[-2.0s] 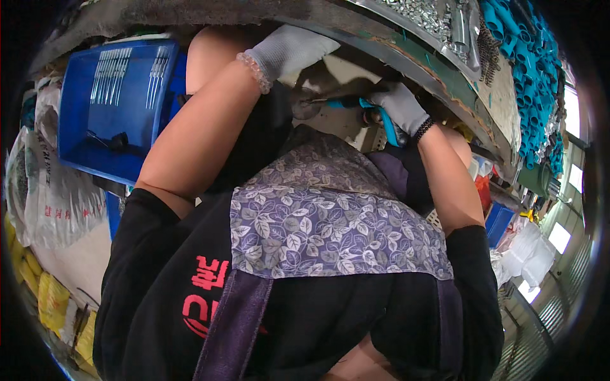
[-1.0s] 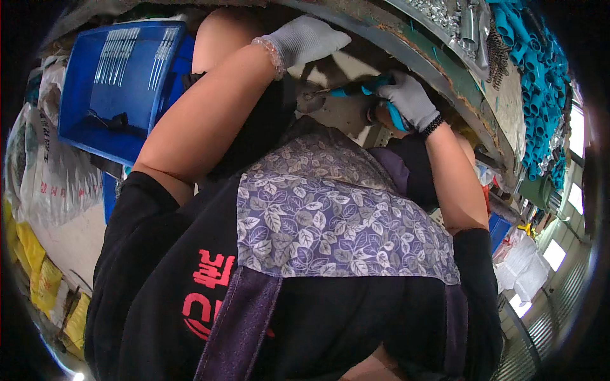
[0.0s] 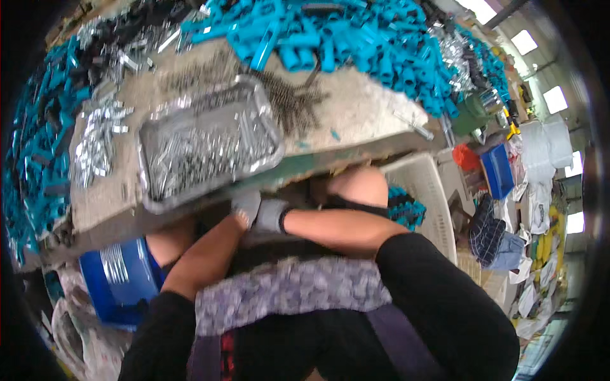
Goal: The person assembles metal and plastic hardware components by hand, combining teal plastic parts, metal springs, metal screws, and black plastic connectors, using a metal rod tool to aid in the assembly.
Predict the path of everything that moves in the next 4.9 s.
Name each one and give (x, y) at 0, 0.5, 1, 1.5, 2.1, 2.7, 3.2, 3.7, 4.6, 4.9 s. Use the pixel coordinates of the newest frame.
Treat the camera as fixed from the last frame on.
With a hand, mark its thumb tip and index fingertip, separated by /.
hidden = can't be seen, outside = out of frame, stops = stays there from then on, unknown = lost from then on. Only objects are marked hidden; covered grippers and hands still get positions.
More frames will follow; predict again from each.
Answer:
assembled teal and black nail gun: (306, 226) (329, 247) (437, 215) hidden hidden hidden hidden hidden hidden hidden
shiny steel barrel tube: (246, 129) (246, 129) (246, 129) (246, 129) (246, 121) (274, 156) (276, 149) (276, 152) (194, 270) (190, 285)
slotted metal tube: hidden hidden hidden hidden hidden hidden hidden hidden (185, 269) (182, 295)
left hand: (258, 196)/(255, 192) (247, 202)/(250, 208) (270, 213)/(268, 201) (227, 260)/(228, 248) (156, 207)/(168, 185) (120, 51)/(125, 46) (138, 39)/(124, 33) (153, 36)/(153, 23) (203, 294)/(185, 246) (207, 304)/(173, 250)
right hand: (250, 220)/(254, 213) (346, 269)/(349, 256) (433, 240)/(437, 235) (423, 189)/(423, 187) (251, 133)/(257, 108) (287, 176)/(290, 146) (291, 170)/(295, 141) (287, 174)/(289, 141) (224, 279)/(210, 230) (202, 287)/(193, 257)

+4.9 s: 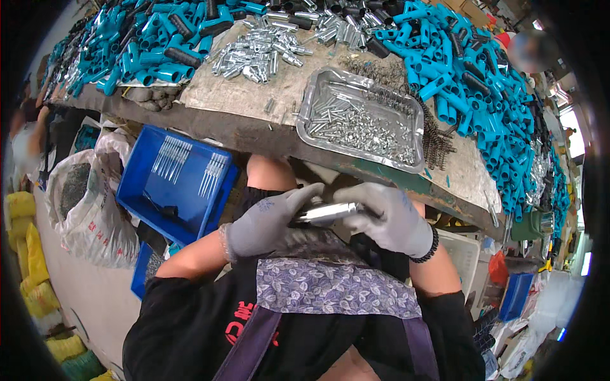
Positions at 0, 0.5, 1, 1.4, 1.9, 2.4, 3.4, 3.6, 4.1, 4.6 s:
shiny steel barrel tube: (332, 211) (316, 213) (325, 222) (291, 207) hidden hidden (294, 224) (307, 241) (314, 246) hidden
slotted metal tube: (301, 218) (305, 228) (334, 210) (319, 199) (301, 231) (305, 226) (313, 217) (340, 231) (347, 237) (346, 240)
short coil spring: hidden hidden (367, 65) (408, 104) hidden hidden hidden hidden hidden hidden
pointed metal rod: hidden hidden hidden hidden hidden (200, 167) (366, 220) (388, 229) (375, 231) (361, 238)
left hand: (317, 235)/(322, 181) (319, 200)/(329, 210) (328, 206)/(341, 216) (290, 208)/(300, 209) (283, 237)/(293, 203) (202, 173)/(197, 172) (296, 228)/(301, 208) (319, 241)/(322, 230) (328, 243)/(333, 230) (326, 247)/(330, 234)
right hand: (345, 217)/(345, 194) (393, 133)/(386, 141) (384, 67)/(370, 53) (411, 118)/(411, 102) (303, 234)/(301, 222) (340, 205)/(337, 187) (382, 221)/(377, 218) (400, 230)/(400, 229) (364, 234)/(370, 229) (368, 230)/(360, 228)

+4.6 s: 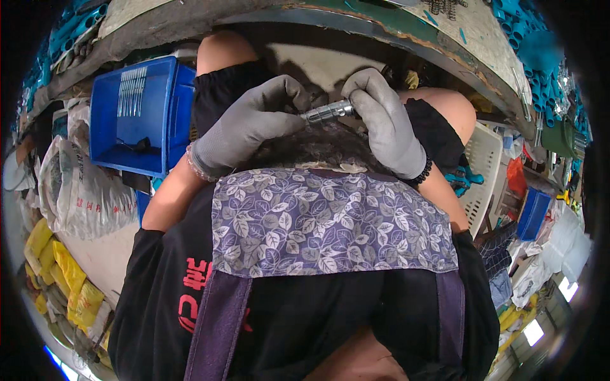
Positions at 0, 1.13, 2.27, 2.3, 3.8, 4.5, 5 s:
shiny steel barrel tube: hidden (259, 111) (253, 138) (255, 136) (219, 150) (224, 153) hidden
slotted metal tube: (329, 112) (308, 77) hidden hidden hidden hidden hidden
pointed metal rod: (353, 107) (330, 64) hidden hidden hidden hidden hidden
teal slotted plastic sleeve: hidden hidden (314, 112) (312, 113) (246, 96) (254, 103) (256, 104)
small metal catch: hidden hidden hidden hidden (288, 8) (264, 91) (264, 94)
left hand: (299, 125)/(303, 107) (271, 98)/(282, 84) (271, 128)/(276, 114) (270, 129)/(275, 112) (233, 89)/(259, 101) (242, 94)/(267, 106) (249, 97)/(272, 102)

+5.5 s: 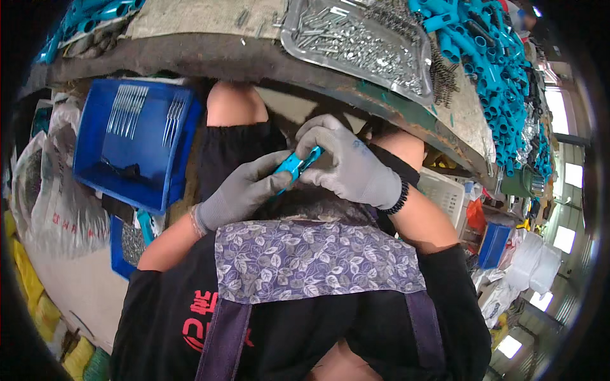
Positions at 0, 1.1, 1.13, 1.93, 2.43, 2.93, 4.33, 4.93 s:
shiny steel barrel tube: hidden hidden hidden (252, 180) (252, 179) (274, 180) hidden (260, 200)
teal slotted plastic sleeve: (296, 166) (316, 172) (314, 174) (290, 135) (285, 129) (319, 120) (334, 181) (315, 153)
slotted metal tube: hidden hidden hidden hidden outside (353, 135) (464, 108) (464, 108)
left hand: (289, 176)/(297, 159) (305, 186)/(305, 185) (305, 186)/(305, 186) (281, 133)/(290, 133) (274, 133)/(285, 128) (309, 124)/(322, 131) (333, 199)/(341, 180) (303, 161)/(319, 151)
right hand: (305, 174)/(306, 156) (316, 193)/(310, 163) (316, 192)/(310, 163) outside outside (380, 162)/(372, 134) (344, 194)/(340, 166) (369, 69)/(369, 45)

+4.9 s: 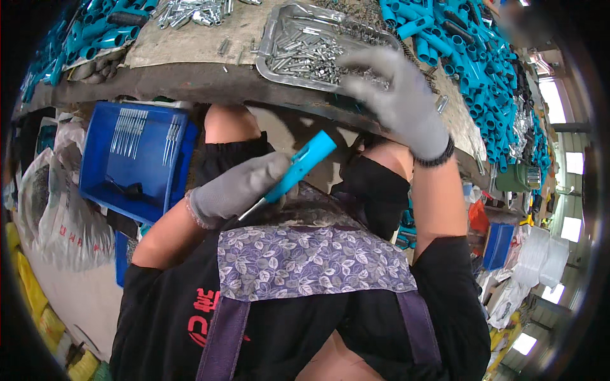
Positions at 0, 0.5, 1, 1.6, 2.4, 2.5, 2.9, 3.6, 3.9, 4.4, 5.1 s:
shiny steel barrel tube: (252, 210) (269, 186) (291, 172) (280, 176) (267, 181) (267, 182) (275, 186) (230, 147) (217, 194) hidden hidden
teal slotted plastic sleeve: (300, 167) (295, 118) (312, 101) (317, 116) (287, 109) (286, 108) (291, 107) (193, 87) (204, 135) (247, 132) (357, 181)
small metal screw: hidden hidden hidden hidden (357, 71) (336, 93) (303, 105) hidden hidden hidden hidden
black plastic grip sleeve: hidden hidden hidden hidden hidden hidden outside outside outside (381, 15) (392, 175)
left hand: (289, 173)/(306, 164) (280, 109)/(309, 122) (301, 89)/(325, 99) (310, 138)/(316, 104) (262, 92)/(305, 106) (262, 92)/(301, 106) (263, 92)/(305, 109) (173, 83)/(213, 86) (184, 132)/(217, 130) (234, 131)/(261, 145) (350, 188)/(345, 179)
right hand: (346, 86)/(347, 63) (366, 71)/(366, 65) (365, 91)/(356, 82) (319, 133)/(327, 117) (363, 74)/(359, 64) (342, 95)/(335, 86) (304, 113)/(306, 104) (222, 168)/(245, 171) outside (393, 23)/outside (398, 179)/(402, 146)

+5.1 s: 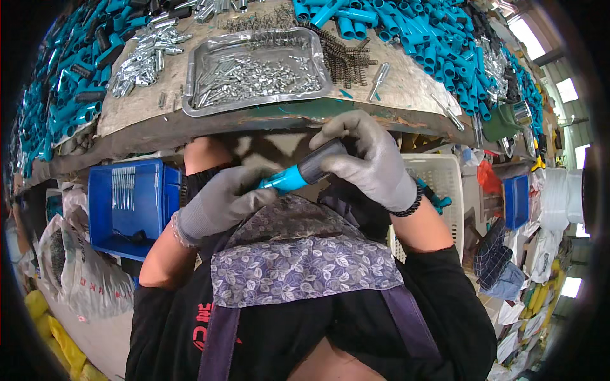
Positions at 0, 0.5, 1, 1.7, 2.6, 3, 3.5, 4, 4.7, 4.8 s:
teal slotted plastic sleeve: (288, 179) (293, 183) (281, 172) (264, 165) (250, 132) (254, 134) (246, 231) (245, 210) (261, 225) (221, 224)
black plastic grip sleeve: (322, 161) (305, 153) (291, 139) (277, 132) (241, 140) (242, 147) (268, 222) (265, 191) (284, 216) (237, 210)
long dark coil spring: hidden hidden (368, 49) (371, 48) (260, 119) (268, 120) hidden hidden hidden hidden
teal pistol-grip handle: outside outside outside outside outside (346, 25) (310, 166) (322, 149) (329, 191) (288, 171)
left hand: (276, 187)/(282, 181) (305, 159)/(314, 167) (287, 144)/(297, 152) (270, 135)/(283, 143) (234, 154)/(252, 135) (243, 165)/(247, 139) (261, 243)/(273, 215) (265, 213)/(252, 180) (280, 236)/(278, 212) (245, 229)/(251, 204)
right hand: (322, 162)/(320, 129) (312, 137)/(318, 117) (375, 53)/(378, 49) (387, 40)/(390, 52) outside outside (299, 112)/(263, 125) (325, 102)/(299, 105) (322, 125)/(300, 124) (322, 148)/(297, 138)

